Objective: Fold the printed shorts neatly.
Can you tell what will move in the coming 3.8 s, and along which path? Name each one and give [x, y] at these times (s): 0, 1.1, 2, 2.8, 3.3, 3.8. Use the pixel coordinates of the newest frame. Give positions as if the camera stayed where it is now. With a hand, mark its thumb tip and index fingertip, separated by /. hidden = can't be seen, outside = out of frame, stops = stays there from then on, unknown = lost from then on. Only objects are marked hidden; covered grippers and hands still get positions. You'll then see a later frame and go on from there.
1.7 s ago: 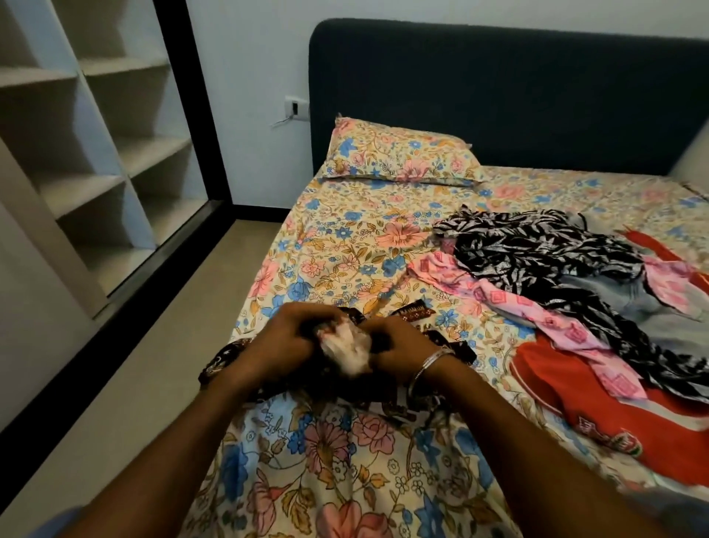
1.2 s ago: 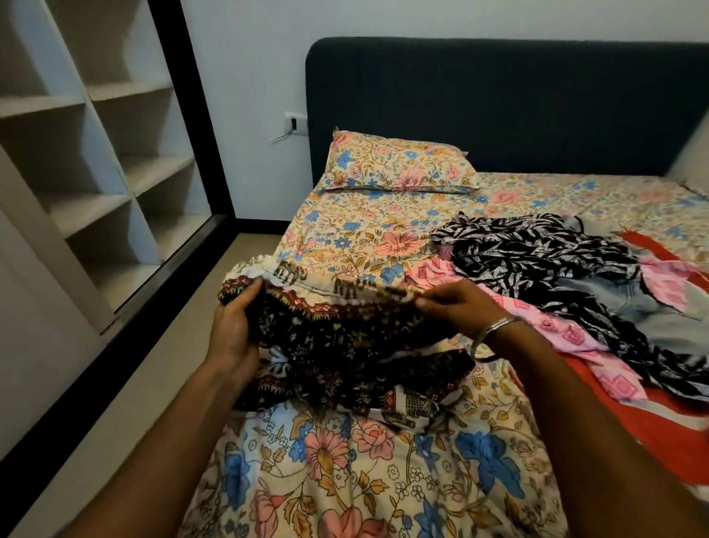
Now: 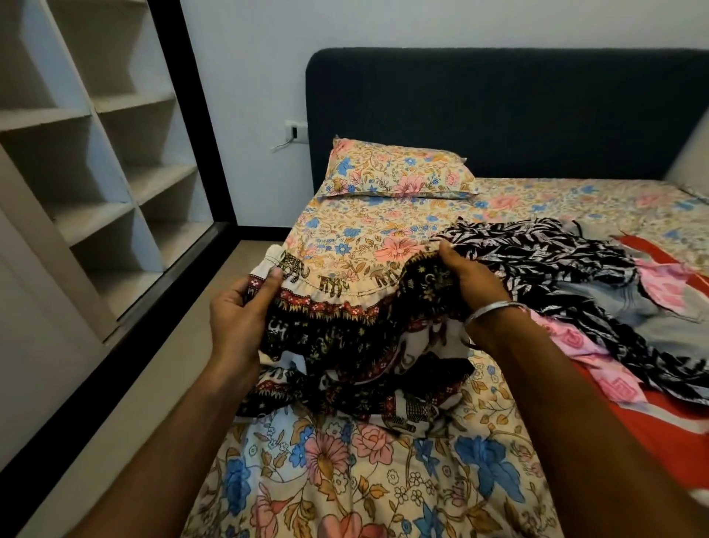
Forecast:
elephant-print shorts: [354, 344] [388, 329] [404, 171] [448, 224] [388, 287] outside
left hand: [278, 273]/[281, 274] [393, 275]/[402, 241] outside outside [326, 138]/[325, 158] outside
right hand: [437, 232]/[428, 258] [433, 204]/[416, 202] outside outside [404, 147]/[392, 156] outside

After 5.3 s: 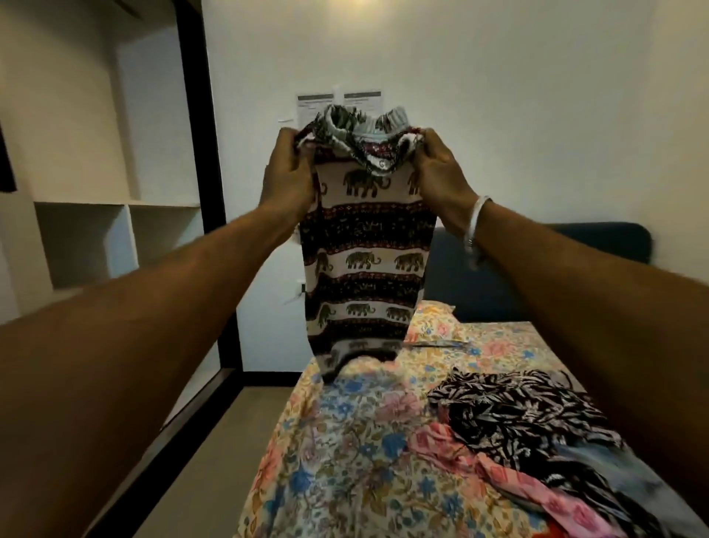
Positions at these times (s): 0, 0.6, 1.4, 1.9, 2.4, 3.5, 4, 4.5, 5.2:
elephant-print shorts: [363, 244] outside outside [371, 495] [372, 504] [367, 513] [369, 515] [366, 507] [371, 518]
left hand: [306, 141]/[313, 144] outside outside [329, 390]/[322, 394] [327, 406]/[322, 414] outside outside outside outside
right hand: [411, 142]/[397, 140] outside [417, 527]/[406, 532] [381, 383]/[379, 389] [379, 420]/[387, 404] outside outside outside outside

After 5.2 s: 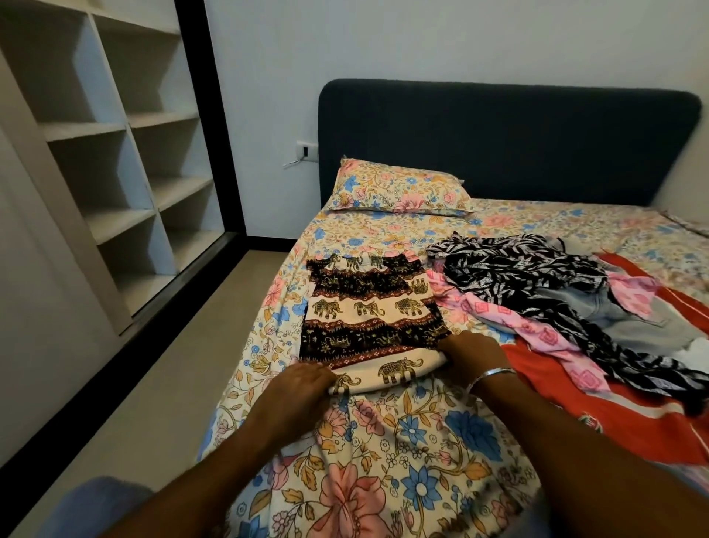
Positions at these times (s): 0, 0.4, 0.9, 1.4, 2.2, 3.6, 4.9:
elephant-print shorts: [369, 324] [364, 336] [363, 324] [369, 355] [373, 358] [352, 360] [365, 362]
left hand: [336, 405]/[336, 387] [275, 402]/[295, 388] [260, 310]/[259, 295] [244, 317]/[257, 307] [303, 290]/[291, 276] [280, 399]/[276, 370] [300, 319]/[293, 308]
right hand: [435, 368]/[436, 358] [457, 379]/[444, 372] [453, 318]/[445, 302] [447, 348]/[454, 350] [434, 307]/[439, 298] [389, 409]/[391, 396] [418, 313]/[428, 321]

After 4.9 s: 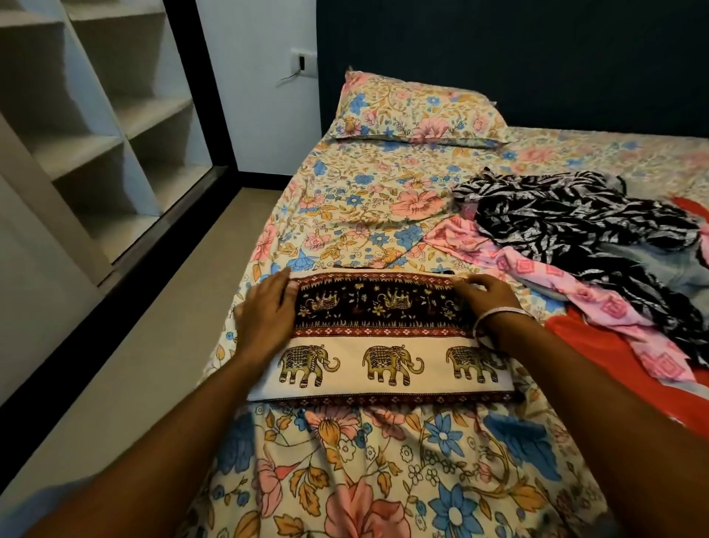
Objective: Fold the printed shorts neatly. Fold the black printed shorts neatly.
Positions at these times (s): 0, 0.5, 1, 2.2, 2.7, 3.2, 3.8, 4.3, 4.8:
elephant-print shorts: [379, 336] [386, 328] [379, 337] [372, 341] [376, 319] [384, 194] [398, 196] stops
black leaf-print shorts: [571, 224] [571, 224] [571, 224] [571, 224] [571, 224] [571, 224] [571, 224] [558, 216] [538, 211]
left hand: [296, 281]/[287, 264] [302, 262]/[287, 237] [319, 306]/[308, 277] [334, 313]/[319, 324] [320, 297]/[331, 297] [347, 164]/[324, 141] [369, 241]/[358, 221] [576, 236]/[570, 194] [571, 233]/[581, 199]
right hand: [448, 274]/[458, 282] [491, 257]/[493, 258] [401, 315]/[412, 283] [438, 296]/[440, 316] [444, 287]/[434, 288] [437, 168]/[465, 159] [415, 252]/[423, 233] [631, 229]/[671, 228] [587, 221]/[593, 210]

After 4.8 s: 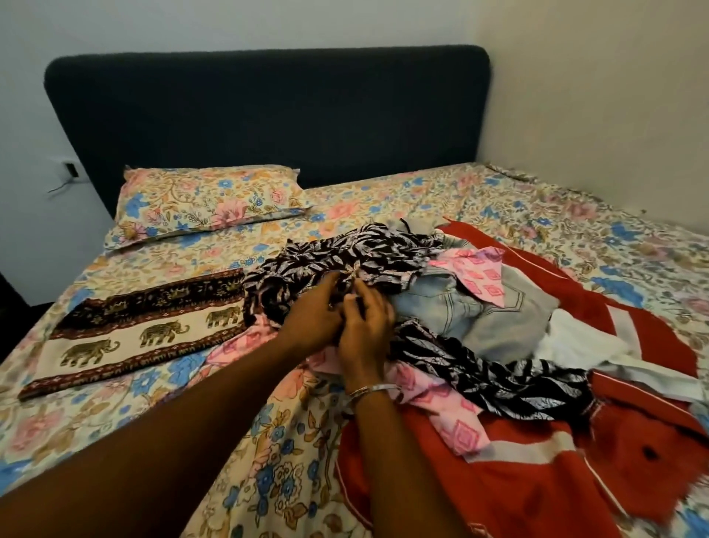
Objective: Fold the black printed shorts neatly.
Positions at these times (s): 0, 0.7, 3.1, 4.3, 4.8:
black leaf-print shorts: [343, 272] [181, 356] [95, 396] [100, 414] outside
left hand: [345, 308]/[344, 269] outside unknown
right hand: [351, 294]/[356, 278] [183, 442]/[170, 392] unknown

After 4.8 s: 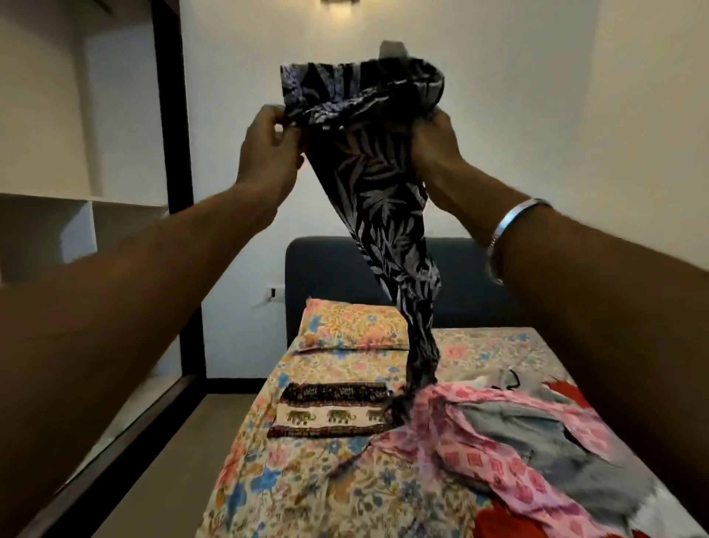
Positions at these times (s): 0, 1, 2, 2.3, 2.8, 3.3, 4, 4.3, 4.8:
black leaf-print shorts: [382, 200] [380, 373] [403, 214] [416, 280] outside outside [389, 501] [390, 499] [380, 519]
left hand: [300, 127]/[304, 125] [326, 233]/[338, 220] [341, 99]/[355, 94] [339, 202]/[355, 193] unknown
right hand: [402, 112]/[394, 109] [425, 224]/[436, 226] [441, 89]/[433, 85] [478, 189]/[458, 183] outside outside outside outside outside

